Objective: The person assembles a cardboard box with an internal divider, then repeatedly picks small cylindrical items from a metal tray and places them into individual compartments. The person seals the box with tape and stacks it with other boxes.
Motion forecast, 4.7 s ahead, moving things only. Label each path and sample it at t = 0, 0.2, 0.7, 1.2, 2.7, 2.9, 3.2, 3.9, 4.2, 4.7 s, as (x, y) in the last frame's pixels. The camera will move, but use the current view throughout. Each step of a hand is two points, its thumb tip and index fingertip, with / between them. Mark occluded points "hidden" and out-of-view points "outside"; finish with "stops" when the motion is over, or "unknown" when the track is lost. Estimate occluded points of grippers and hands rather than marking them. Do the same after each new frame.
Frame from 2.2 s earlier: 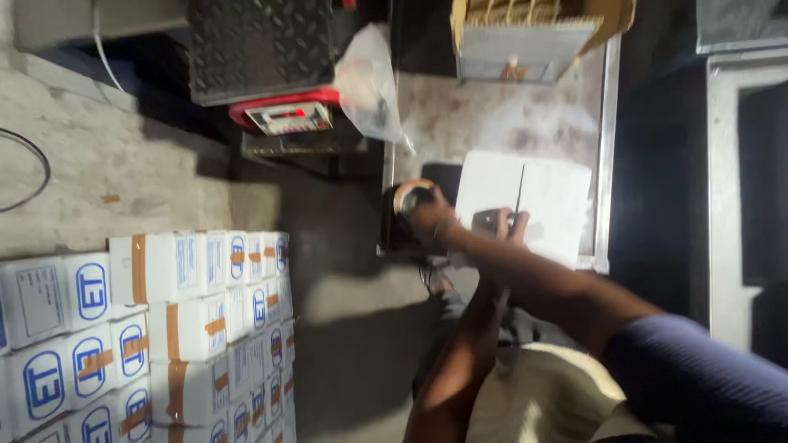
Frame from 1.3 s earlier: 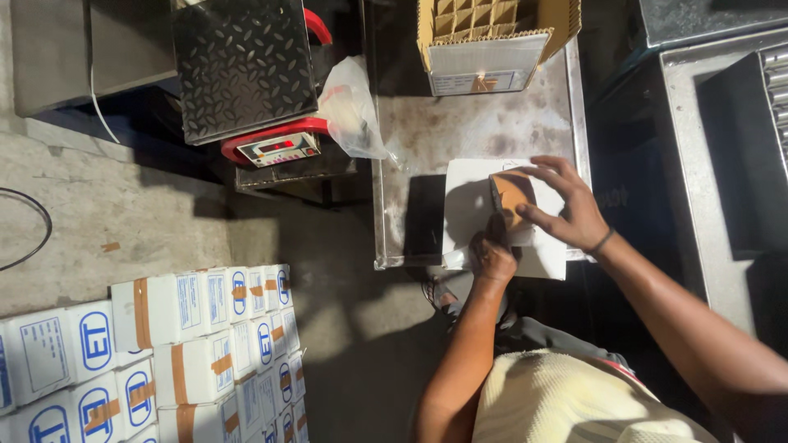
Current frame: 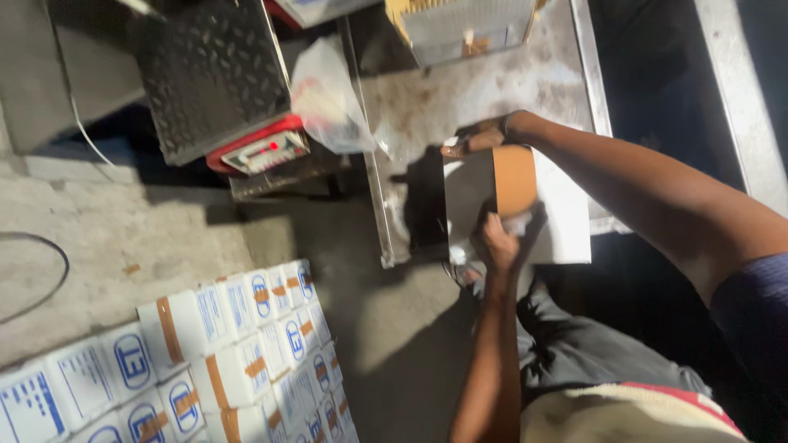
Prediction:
brown tape roll: (516, 192) (520, 237) (516, 287) (511, 287) (395, 226) (383, 221) stops
closed white cardboard box: (517, 204) (514, 196) (510, 198) (511, 198) (518, 203) (518, 203) (537, 220) (322, 99) (254, 62) (260, 72)
folded bundle of plastic sleeves: (517, 224) (510, 260) hidden hidden (436, 291) (463, 326) (482, 333) (309, 246) (249, 196) (194, 238)
left hand: (534, 202)/(514, 198) (539, 254)/(527, 250) (524, 275)/(517, 271) (459, 245)/(468, 236) (445, 286)/(446, 286) (464, 266)/(470, 271) (490, 289)/(495, 297) (303, 197)/(324, 206) (256, 188)/(265, 201) (192, 214)/(205, 211)
right hand: (455, 150)/(473, 134) (446, 157)/(471, 136) (439, 157)/(468, 143) (450, 275)/(434, 224) (415, 259)/(401, 242) (495, 207)/(494, 195) (592, 160)/(572, 154) outside outside (331, 50)/(334, 38)

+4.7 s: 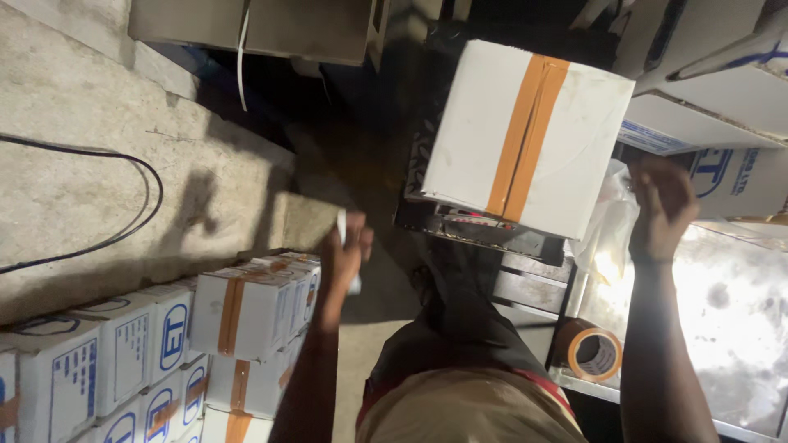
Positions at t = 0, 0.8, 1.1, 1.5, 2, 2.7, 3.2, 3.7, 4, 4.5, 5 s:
closed white cardboard box: (527, 138) (523, 189) (395, 363) outside outside outside outside outside outside outside hidden
folded bundle of plastic sleeves: (346, 246) (370, 363) (378, 401) outside outside outside outside outside outside outside outside
left hand: (358, 223)/(364, 221) (470, 222)/(471, 217) (391, 381)/(393, 378) outside outside outside outside outside outside outside outside
right hand: (641, 178)/(646, 166) (556, 119)/(539, 112) (380, 287)/(373, 291) outside outside outside outside outside outside outside outside

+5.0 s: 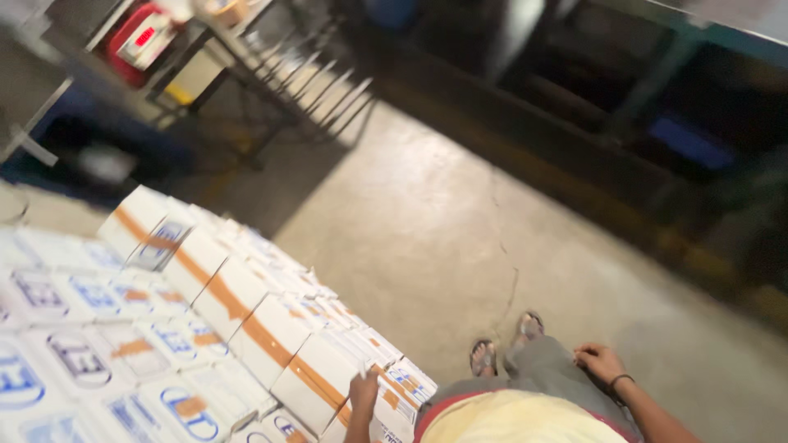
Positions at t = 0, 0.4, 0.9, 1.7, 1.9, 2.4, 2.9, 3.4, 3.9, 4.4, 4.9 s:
open cardboard box with divider grid: hidden hidden hidden outside outside outside outside outside (321, 7) (320, 20) (322, 18)
folded bundle of plastic sleeves: (364, 372) (353, 319) (340, 261) (252, 114) (269, 125) (334, 107) (246, 61) outside (261, 27) (253, 15) (252, 2)
left hand: (382, 360)/(381, 367) (393, 331)/(397, 343) (349, 245)/(357, 261) (253, 96)/(257, 100) (267, 107)/(270, 114) (331, 97)/(344, 101) (247, 51)/(252, 56) outside (269, 12)/(273, 23) (261, 2)/(257, 17) outside/(259, 4)
right hand: (565, 339)/(562, 341) (532, 248)/(533, 253) (425, 110)/(425, 114) (378, 26)/(383, 34) outside outside outside outside outside outside outside

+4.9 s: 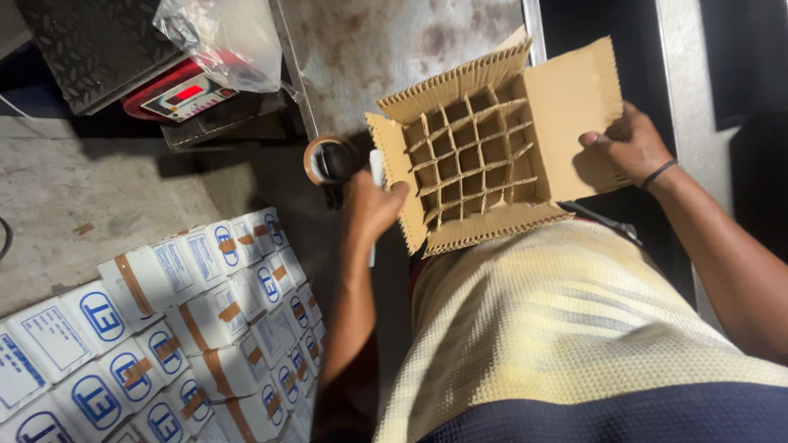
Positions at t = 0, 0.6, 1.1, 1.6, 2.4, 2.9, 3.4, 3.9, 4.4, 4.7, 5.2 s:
open cardboard box with divider grid: (474, 158) (475, 157) (480, 160) (506, 131) (525, 183) (520, 183) (518, 178) (519, 164) (483, 192) (497, 195) (499, 192)
folded bundle of plastic sleeves: (376, 185) (390, 183) (360, 219) (410, 177) (314, 242) (291, 206) (299, 195) (308, 166) (317, 140) (334, 127) (335, 124)
left hand: (401, 185)/(386, 182) (408, 188)/(387, 190) (374, 194)/(369, 191) (425, 167)/(425, 163) (365, 225)/(357, 212) (327, 220)/(339, 193) (358, 223)/(358, 190) (412, 138)/(409, 105) (346, 127)/(360, 107) (358, 118)/(379, 102) (357, 116)/(377, 100)
right hand: (583, 137)/(598, 110) (586, 137)/(606, 105) (586, 136)/(591, 112) (593, 82)/(567, 67) (547, 30)/(508, 33) (537, 31)/(501, 36) (533, 38)/(512, 30) (522, 33)/(498, 30) (722, 106)/(685, 38) (687, 157)/(670, 117) (696, 149)/(681, 123)

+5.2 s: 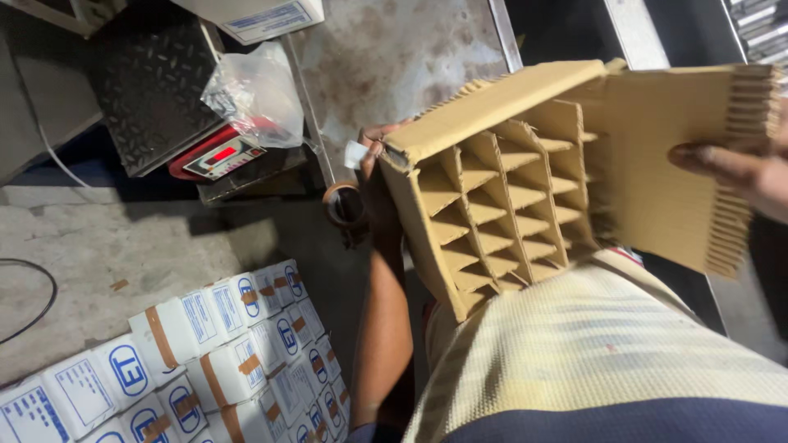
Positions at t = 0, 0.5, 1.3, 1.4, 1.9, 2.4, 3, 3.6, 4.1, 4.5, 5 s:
open cardboard box with divider grid: (505, 207) (502, 196) (448, 145) (440, 142) stops
folded bundle of plastic sleeves: (356, 155) (367, 140) (372, 153) (372, 167) (450, 205) (470, 166) (469, 186) (466, 162) (519, 164) (560, 174) (425, 216)
small clear plastic sleeve: hidden hidden hidden hidden hidden hidden (529, 175) (489, 138) (561, 153) (515, 157) (456, 130)
shiny metal cylinder: hidden hidden hidden hidden hidden hidden hidden hidden (759, 55) (564, 153) (478, 134)
left hand: (375, 146)/(391, 133) (400, 133)/(411, 113) (368, 160)/(360, 140) (373, 167)/(365, 149) (456, 173)/(455, 172) (477, 161)/(474, 158) (481, 150)/(474, 154) (483, 157)/(475, 162) (532, 157)/(524, 152) (561, 163)/(561, 165) (433, 186)/(432, 188)
right hand: (682, 156)/(666, 137) (662, 110)/(647, 89) (500, 204)/(507, 150) (494, 202)/(504, 153) (484, 186)/(497, 167) (493, 173)/(499, 161) (526, 147)/(531, 158) (687, 96)/(716, 55) (756, 71)/(771, 81) (566, 160)/(563, 141) (491, 136)/(492, 119)

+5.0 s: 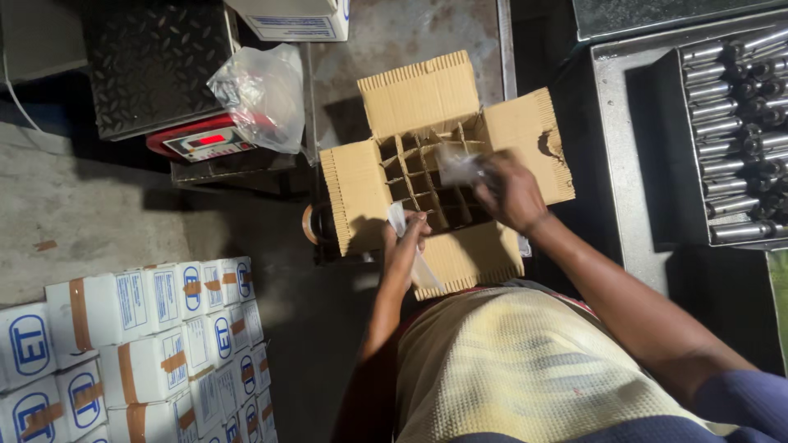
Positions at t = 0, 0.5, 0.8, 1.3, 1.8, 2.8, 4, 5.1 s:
folded bundle of plastic sleeves: (409, 244) (458, 224) (469, 232) (493, 207) (513, 226) (422, 260) (466, 218) (496, 235)
shiny metal cylinder: (480, 176) (463, 177) stops
small clear plastic sleeve: hidden hidden (540, 231) (520, 207) (549, 226) (478, 187) hidden (468, 204)
shiny metal cylinder: hidden hidden hidden hidden (736, 127) (500, 202) hidden (468, 204)
small clear plastic sleeve: hidden hidden hidden hidden hidden hidden (488, 212) (527, 255)
shiny metal cylinder: hidden hidden hidden hidden hidden hidden (767, 167) (537, 251)
left hand: (423, 216)/(421, 218) (456, 214)/(458, 202) (487, 200)/(489, 195) (520, 210)/(504, 204) (538, 220)/(523, 225) (413, 221)/(415, 226) (484, 216)/(470, 231) (497, 223)/(509, 227)
right hand: (491, 181)/(495, 165) (480, 219)/(487, 209) (561, 193)/(559, 203) (616, 206)/(643, 171) (723, 147)/(725, 151) (504, 212)/(510, 192) (726, 170)/(765, 167) (535, 244)/(518, 227)

